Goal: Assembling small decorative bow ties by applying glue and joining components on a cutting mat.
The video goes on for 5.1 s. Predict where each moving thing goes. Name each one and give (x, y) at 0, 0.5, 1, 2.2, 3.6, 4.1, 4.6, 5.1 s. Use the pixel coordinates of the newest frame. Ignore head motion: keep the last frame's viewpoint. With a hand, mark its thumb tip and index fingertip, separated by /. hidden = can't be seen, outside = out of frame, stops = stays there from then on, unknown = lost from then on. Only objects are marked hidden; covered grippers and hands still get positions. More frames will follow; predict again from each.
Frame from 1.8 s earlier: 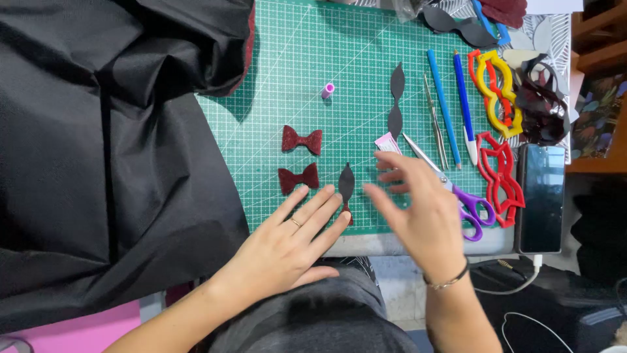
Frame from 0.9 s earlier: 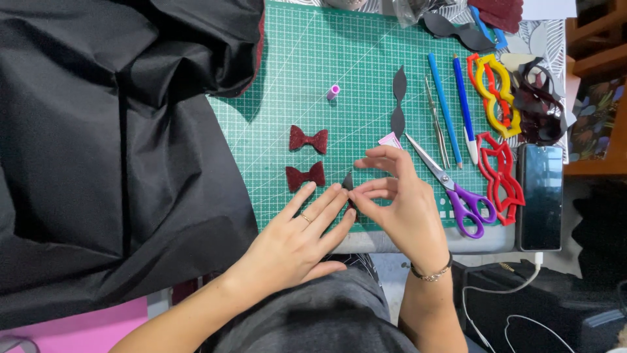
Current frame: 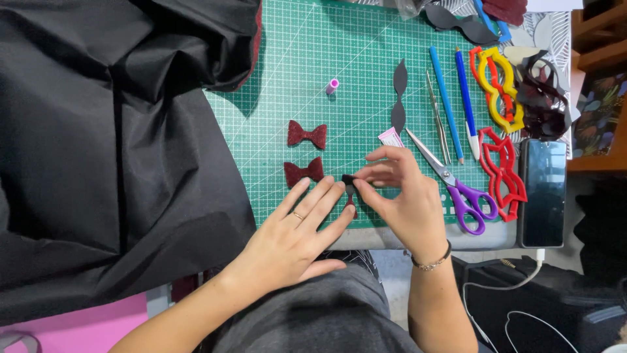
left hand: (349, 266)/(351, 208) (346, 265)/(356, 206) (345, 262)/(355, 207) (344, 260)/(354, 208) (353, 253)/(353, 197) (350, 252)/(352, 198) (349, 253)/(353, 196) (350, 257)/(354, 202)
right hand: (356, 184)/(371, 159) (370, 183)/(370, 186) (376, 187)/(368, 192) (377, 191)/(361, 187) (396, 187)/(384, 187) (375, 199)/(357, 192) (369, 195)/(354, 189) (370, 196)/(354, 186)

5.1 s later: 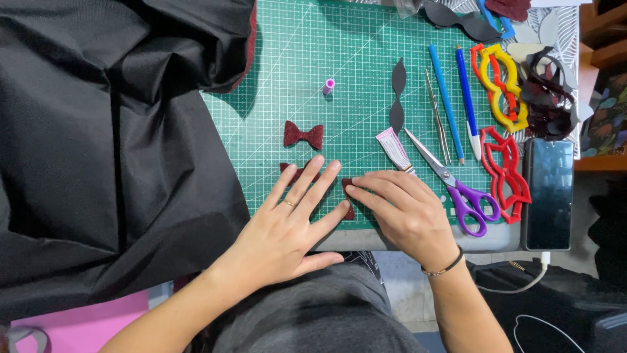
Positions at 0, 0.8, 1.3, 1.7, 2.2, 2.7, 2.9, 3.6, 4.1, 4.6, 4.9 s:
narrow burgundy bow loop with black backing: (348, 198) (348, 199) (345, 200) (345, 201) (336, 221) (322, 218) (310, 192) (296, 175) stops
left hand: (344, 260)/(348, 203) (352, 248)/(348, 199) (323, 241)/(309, 218) (344, 238)/(340, 217) (335, 243)/(329, 238) (312, 224)/(312, 217) (292, 199)/(288, 187) (278, 174)/(270, 158) (283, 171)/(278, 168) (282, 173)/(278, 172) (281, 172)/(271, 163)
right hand: (364, 197)/(348, 188) (368, 196)/(349, 189) (400, 200)/(380, 193) (407, 223)/(391, 217) (349, 222)/(337, 209) (345, 219)/(333, 211) (324, 219)/(326, 173) (313, 171)/(313, 158) (312, 170)/(310, 158) (307, 169)/(305, 160) (305, 170)/(307, 163)

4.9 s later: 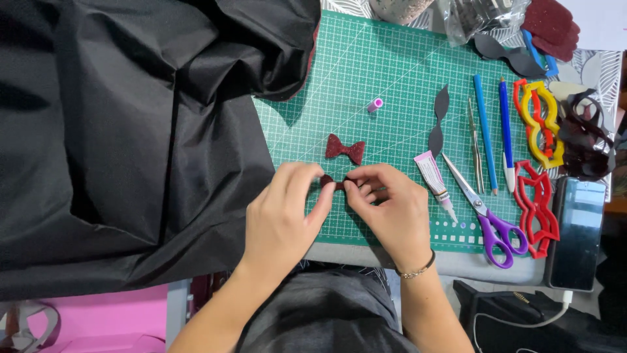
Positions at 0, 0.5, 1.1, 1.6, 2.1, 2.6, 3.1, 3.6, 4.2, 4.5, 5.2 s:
narrow burgundy bow loop with black backing: (338, 184) (341, 184) (342, 184) (342, 184) (343, 187) (399, 192) stops
wide burgundy glitter bow: (335, 185) (335, 185) (335, 185) (335, 185) (337, 189) (339, 193) (354, 206) stops
pink glue tube: (434, 181) (434, 181) (434, 181) (434, 181) (434, 181) (434, 181) (438, 179) (427, 209) (404, 200) (397, 201) (394, 206)
left hand: (329, 183)/(321, 173) (329, 209)/(340, 185) (329, 210)/(340, 183) (332, 220)/(334, 183) (331, 206)/(333, 177) (334, 205)/(339, 176) (351, 216)/(355, 189) (381, 264)/(367, 216) (382, 266)/(366, 207) stops
right hand: (349, 183)/(351, 176) (350, 182)/(349, 179) (366, 192)/(353, 183) (365, 195)/(353, 185) (351, 196)/(355, 186) (406, 205)/(415, 198) (443, 186)/(444, 183) (428, 210)/(428, 205) (401, 199)/(409, 198) (395, 200)/(404, 202) (394, 204)/(408, 210)

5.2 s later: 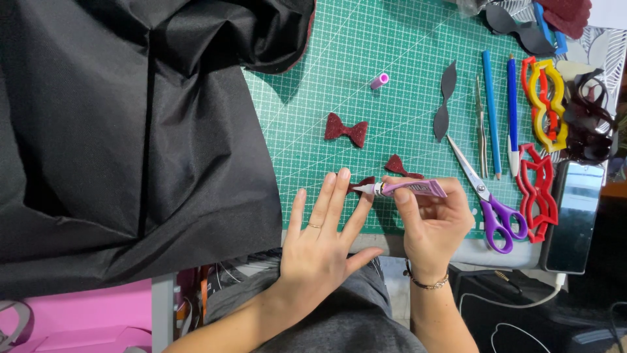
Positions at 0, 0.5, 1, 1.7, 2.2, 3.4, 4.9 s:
narrow burgundy bow loop with black backing: (403, 172) (403, 172) (403, 172) (402, 173) (382, 176) (353, 191) (354, 191)
pink glue tube: (404, 188) (406, 190) (483, 172) (462, 175) stops
left hand: (382, 249)/(371, 189) (384, 249)/(372, 190) (387, 247)/(373, 197) (387, 158)/(386, 163) (367, 181)/(371, 170) (340, 197)/(345, 191) (352, 219)/(356, 189)
right hand: (402, 186)/(416, 192) (402, 190)/(419, 193) (485, 167)/(500, 147) (430, 189)/(435, 175) (396, 193)/(403, 181) (369, 203)/(370, 193) (369, 202)/(362, 188)

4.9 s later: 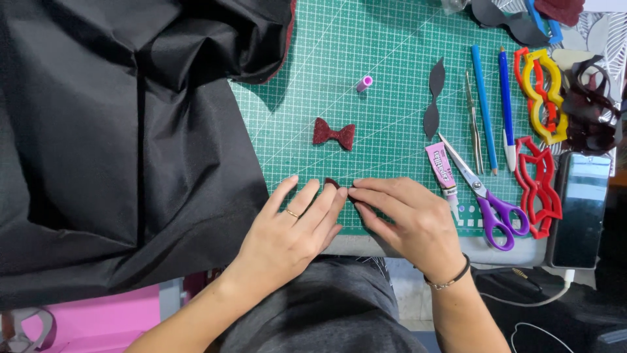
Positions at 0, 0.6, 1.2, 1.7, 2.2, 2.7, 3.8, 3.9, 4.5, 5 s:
left hand: (342, 221)/(343, 191) (360, 246)/(340, 192) (362, 240)/(343, 189) (354, 228)/(345, 190) (355, 227)/(343, 192) (353, 227)/(345, 193) (354, 234)/(347, 193) (354, 234)/(348, 193) (341, 223)/(335, 193) (340, 234)/(326, 198)
right hand: (356, 203)/(349, 190) (356, 210)/(350, 191) (355, 218)/(351, 192) (357, 212)/(351, 191) (358, 211)/(350, 191) (358, 212)/(350, 192) (359, 214)/(353, 194) (359, 214)/(353, 194) (362, 212)/(354, 194) (368, 218)/(370, 194)

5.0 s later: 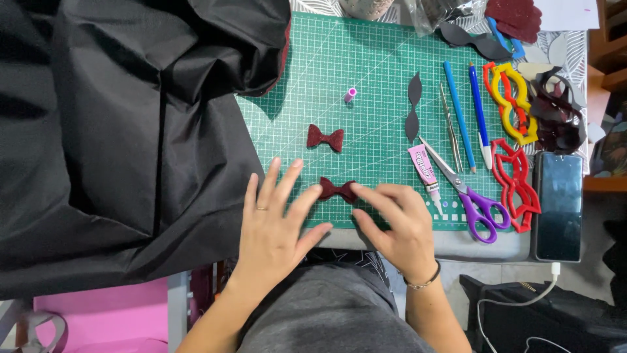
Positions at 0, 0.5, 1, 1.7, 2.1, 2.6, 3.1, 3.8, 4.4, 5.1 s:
left hand: (332, 223)/(318, 189) (323, 213)/(317, 195) (332, 207)/(333, 188) (331, 208)/(333, 191) (335, 211)/(335, 193) (345, 221)/(341, 191) (340, 216)/(341, 190) (327, 222)/(337, 193) (332, 225)/(339, 191) (356, 223)/(341, 190)
right hand: (357, 208)/(357, 186) (363, 209)/(370, 195) (345, 200)/(341, 191) (345, 198)/(340, 194) (347, 203)/(341, 195) (351, 208)/(341, 194) (423, 182)/(428, 169) (355, 201)/(345, 193) stops

